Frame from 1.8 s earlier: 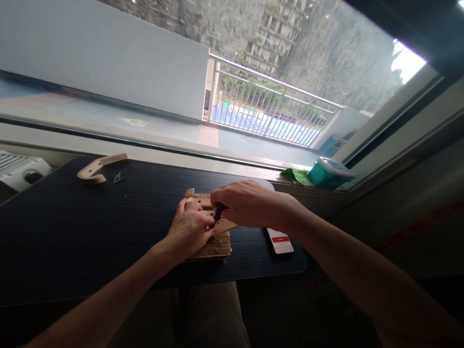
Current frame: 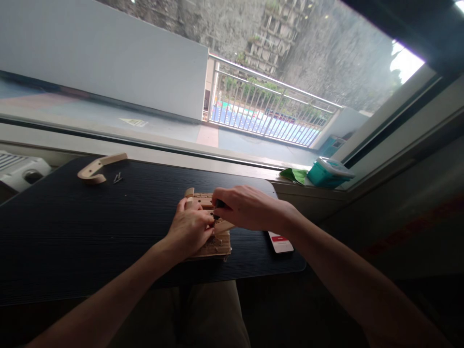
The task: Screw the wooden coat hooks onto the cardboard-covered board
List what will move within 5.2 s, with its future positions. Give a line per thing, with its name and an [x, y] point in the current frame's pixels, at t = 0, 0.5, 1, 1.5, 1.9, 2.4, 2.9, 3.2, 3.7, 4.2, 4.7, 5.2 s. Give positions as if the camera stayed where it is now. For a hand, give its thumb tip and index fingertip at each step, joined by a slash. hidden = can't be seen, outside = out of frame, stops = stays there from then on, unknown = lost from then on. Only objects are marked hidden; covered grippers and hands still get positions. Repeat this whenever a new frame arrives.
right hand: [220, 209]/[218, 209] [223, 208]/[213, 202] [223, 211]/[214, 204] [219, 212]/[216, 206] [219, 211]/[219, 204] [219, 208]/[217, 202] [225, 207]/[218, 199] [227, 205]/[219, 199] [224, 204]/[218, 202] stops

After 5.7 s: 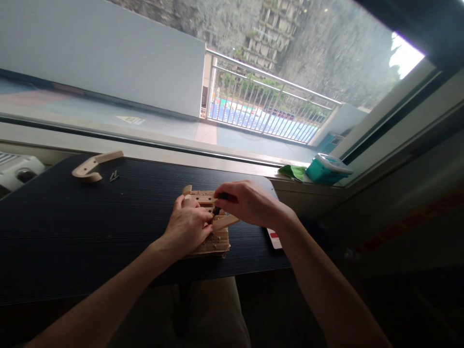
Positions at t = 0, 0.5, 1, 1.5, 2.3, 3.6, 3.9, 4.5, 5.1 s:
right hand: [216, 202]/[216, 203] [215, 205]/[217, 207] [215, 205]/[215, 207] [214, 206]/[214, 211] [219, 210]/[214, 211] [220, 211]/[217, 211] [221, 212]/[212, 206] [221, 210]/[214, 206] [218, 207]/[214, 210]

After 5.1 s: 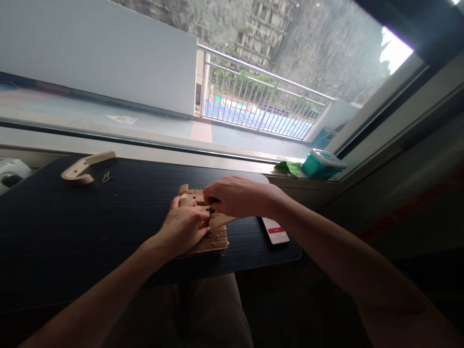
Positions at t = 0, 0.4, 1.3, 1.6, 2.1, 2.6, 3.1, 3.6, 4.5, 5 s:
right hand: [216, 205]/[211, 208] [212, 205]/[211, 205] [208, 219]/[209, 224] [212, 210]/[209, 214] [214, 205]/[208, 208] [215, 206]/[209, 210] [217, 206]/[209, 209] [213, 206]/[209, 209] [214, 211]/[213, 215] [217, 210]/[210, 215]

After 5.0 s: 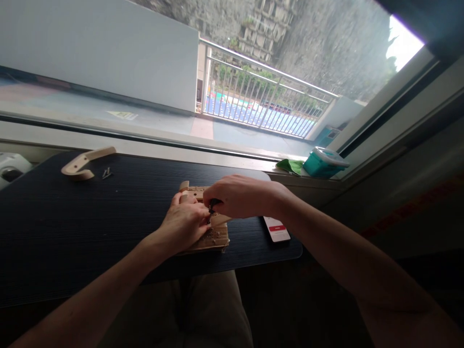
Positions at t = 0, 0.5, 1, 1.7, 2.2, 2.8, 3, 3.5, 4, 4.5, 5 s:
right hand: [218, 207]/[211, 212] [213, 206]/[211, 211] [213, 205]/[213, 209] [213, 202]/[211, 207] [211, 202]/[213, 206] [211, 202]/[214, 204] [217, 204]/[210, 205] [213, 204]/[212, 204] [210, 200]/[213, 205] [214, 200]/[213, 207] [214, 202]/[212, 205]

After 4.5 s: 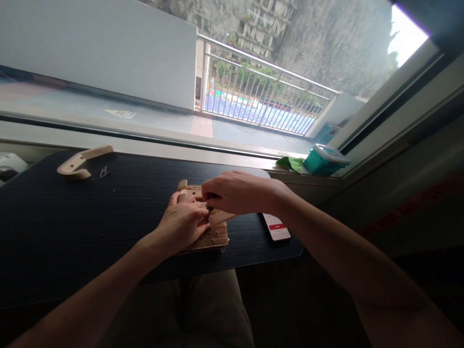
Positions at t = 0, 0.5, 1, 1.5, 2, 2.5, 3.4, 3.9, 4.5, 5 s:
left hand: [210, 221]/[209, 224] [210, 222]/[209, 224] [209, 222]/[210, 222] [209, 222]/[209, 223] [209, 222]/[208, 224] [195, 222]/[202, 208] [179, 226]/[176, 214] stops

